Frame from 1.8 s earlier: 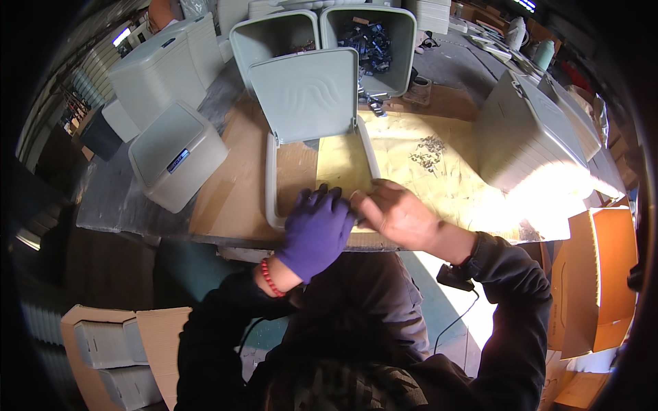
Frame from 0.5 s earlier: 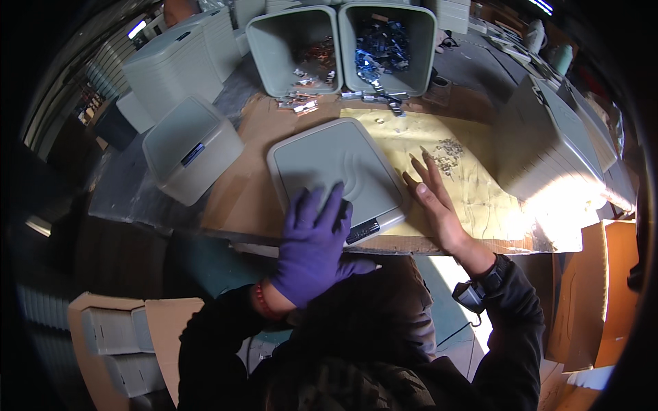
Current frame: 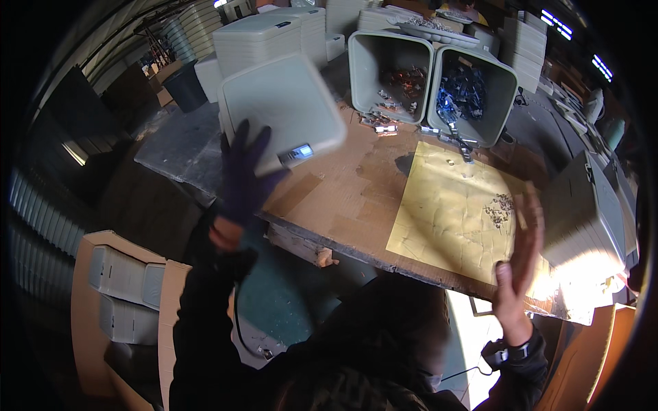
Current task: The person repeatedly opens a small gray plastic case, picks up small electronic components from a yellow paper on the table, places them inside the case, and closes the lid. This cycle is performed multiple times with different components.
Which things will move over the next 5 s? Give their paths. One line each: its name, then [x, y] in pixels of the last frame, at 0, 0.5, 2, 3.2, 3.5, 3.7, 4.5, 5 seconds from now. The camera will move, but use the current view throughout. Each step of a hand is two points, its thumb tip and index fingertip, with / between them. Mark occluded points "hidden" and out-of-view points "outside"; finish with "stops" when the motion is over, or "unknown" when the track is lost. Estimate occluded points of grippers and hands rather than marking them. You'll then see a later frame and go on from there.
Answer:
gray hinged plastic lid: [282, 113] [261, 119] stops
gray hinged plastic lid: [601, 200] [601, 200] [414, 187] [413, 183] [416, 186] stops
left hand: [284, 171]/[270, 134] [260, 148]/[247, 123] [391, 171]/[391, 164] [393, 173]/[389, 170] [394, 171]/[393, 160] stops
right hand: [500, 264]/[538, 201] [625, 253]/[628, 238] [486, 210]/[488, 199] [488, 194]/[492, 189] [401, 204]/[393, 194] [388, 193]/[385, 182] stops

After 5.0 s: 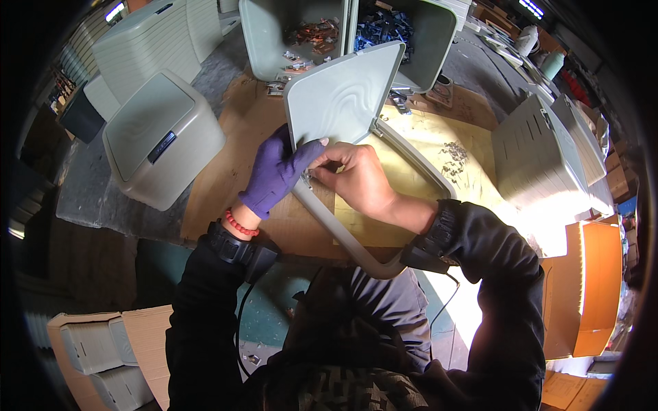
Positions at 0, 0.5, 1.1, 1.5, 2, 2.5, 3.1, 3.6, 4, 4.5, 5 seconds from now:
gray hinged plastic lid: [350, 152] [350, 152] [347, 152] [348, 152] [343, 152] [342, 153] [334, 150] [340, 152] stops
left hand: [321, 143]/[314, 138] [321, 144]/[315, 134] [319, 142]/[314, 133] [321, 141]/[317, 136] [314, 136]/[312, 134] [312, 150]/[307, 145] [302, 146]/[301, 143] [309, 146]/[306, 139] [312, 148]/[308, 142] stops
right hand: [320, 171]/[313, 165] [320, 179]/[313, 173] [311, 177]/[311, 172] [317, 177]/[317, 173] [307, 181]/[311, 173] [434, 117]/[436, 110] [436, 161]/[438, 155] [388, 136]/[379, 129] [377, 124]/[373, 117] [374, 125]/[376, 118] [373, 140]/[368, 128]

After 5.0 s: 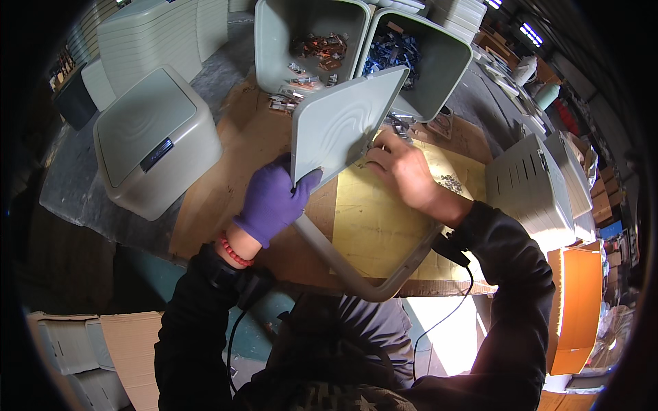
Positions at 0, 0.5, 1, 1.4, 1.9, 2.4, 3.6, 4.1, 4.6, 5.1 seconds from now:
gray hinged plastic lid: [342, 179] [342, 177] [343, 179] [343, 181] [349, 180] [344, 178] [355, 169] [351, 166] [341, 168] [378, 198]
shiny blue latch button: hidden hidden hidden hidden hidden [409, 120] [380, 243] [375, 244] [361, 261] [339, 285]
left hand: [317, 173]/[312, 162] [318, 174]/[314, 164] [316, 173]/[310, 165] [317, 177]/[309, 165] [326, 179]/[317, 170] [320, 174]/[308, 162] [322, 223]/[328, 190] [298, 220]/[307, 193] [387, 278]/[373, 225] [351, 284]/[332, 254]
right hand: [374, 167]/[370, 155] [371, 174]/[373, 166] [380, 150]/[379, 147] [378, 151]/[379, 143] [380, 155]/[378, 154] [398, 132]/[411, 115] [394, 244]/[390, 239] [405, 248]/[397, 236] [391, 262]/[397, 231] [366, 313]/[402, 247]

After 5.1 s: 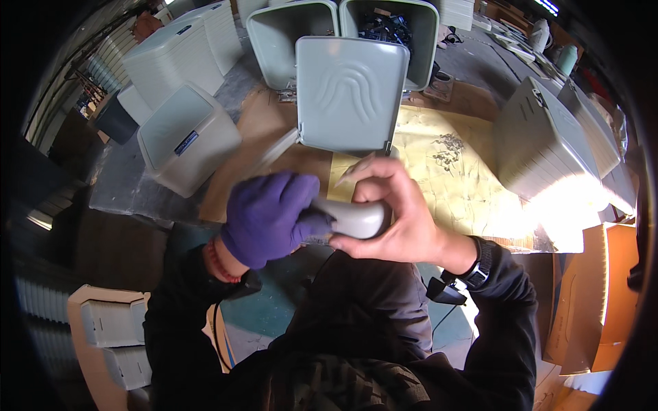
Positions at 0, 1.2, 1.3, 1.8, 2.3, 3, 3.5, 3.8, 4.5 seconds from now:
gray hinged plastic lid: [339, 144] [330, 167] [329, 171] [180, 119] [171, 117] [174, 122] stops
gray hinged plastic lid: [562, 125] [562, 125] [562, 125] [562, 125] [562, 125] [361, 206] [345, 158] [361, 155] [373, 160]
shiny blue latch button: [317, 224] [354, 215] [346, 218] [194, 142] [183, 134] stops
left hand: [329, 224]/[308, 195] [362, 262]/[338, 203] [346, 253]/[323, 196] [188, 166]/[167, 140] [182, 146]/[169, 122] [324, 179]/[330, 168] [310, 142]/[311, 137] [329, 152]/[325, 140] [320, 149]/[323, 132]
right hand: [337, 247]/[349, 173] [423, 180]/[413, 154] [418, 182]/[413, 155] [517, 188]/[540, 136] [601, 179]/[599, 167] [429, 175]/[421, 161] [442, 158]/[441, 149] [373, 169]/[363, 161] [329, 177]/[328, 174]

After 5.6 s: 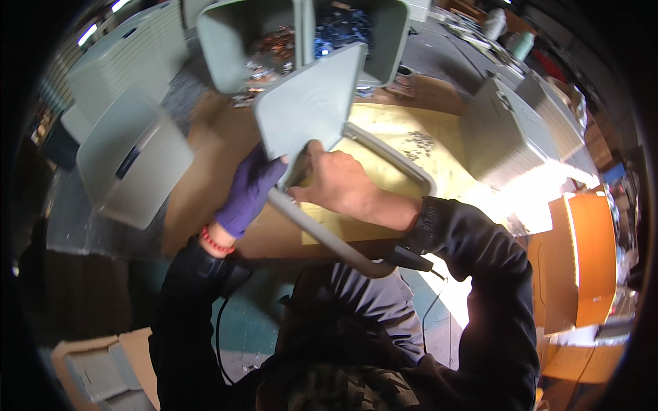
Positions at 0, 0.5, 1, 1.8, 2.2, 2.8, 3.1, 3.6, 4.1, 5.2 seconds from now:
gray hinged plastic lid: [324, 156] [323, 159] [322, 161] [313, 161] [316, 162] [320, 166] [322, 166] [324, 165] [325, 163] [294, 139]
left hand: [285, 159]/[287, 145] [279, 158]/[282, 146] [294, 174]/[295, 166] [272, 156]/[273, 156] [279, 156]/[280, 160] [288, 162]/[284, 155] [289, 161]/[284, 156] [290, 160]/[284, 157] [294, 164]/[289, 159] [236, 128]/[218, 113]
right hand: [298, 190]/[318, 162] [304, 192]/[291, 189] [377, 151]/[369, 134] [422, 152]/[420, 149] [400, 140]/[394, 134] [352, 133]/[352, 128] [355, 134]/[356, 133] [358, 134]/[356, 130] [350, 132]/[358, 118] [364, 205]/[368, 180]

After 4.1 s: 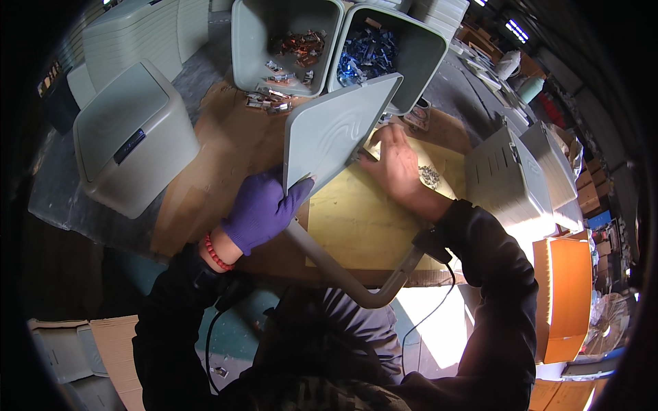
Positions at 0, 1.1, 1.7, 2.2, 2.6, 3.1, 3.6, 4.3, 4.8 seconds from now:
gray hinged plastic lid: [339, 185] [312, 155] [310, 156] [310, 161] [333, 190] [318, 168] [319, 207] [118, 111] [116, 120]
gray hinged plastic lid: [528, 173] [528, 173] [528, 173] [528, 173] [528, 173] [528, 173] [528, 173] [528, 173] [493, 165]
shiny blue latch button: hidden [367, 230] [353, 236] [331, 264] [300, 300] [321, 261] [328, 260] [130, 130] [126, 140]
left hand: [311, 182]/[304, 175] [255, 132]/[239, 111] [337, 253]/[349, 198] [353, 256]/[342, 235] [303, 284]/[289, 257] [361, 221]/[365, 128] [322, 292]/[301, 233] [118, 156]/[105, 128] [223, 198]/[220, 117]
right hand: [363, 156]/[374, 143] [372, 233]/[378, 209] [358, 244]/[365, 220] [361, 259]/[365, 215] [317, 315]/[342, 245] [352, 277]/[405, 191] [398, 231]/[403, 190] [534, 191]/[540, 181] [541, 177]/[543, 163]

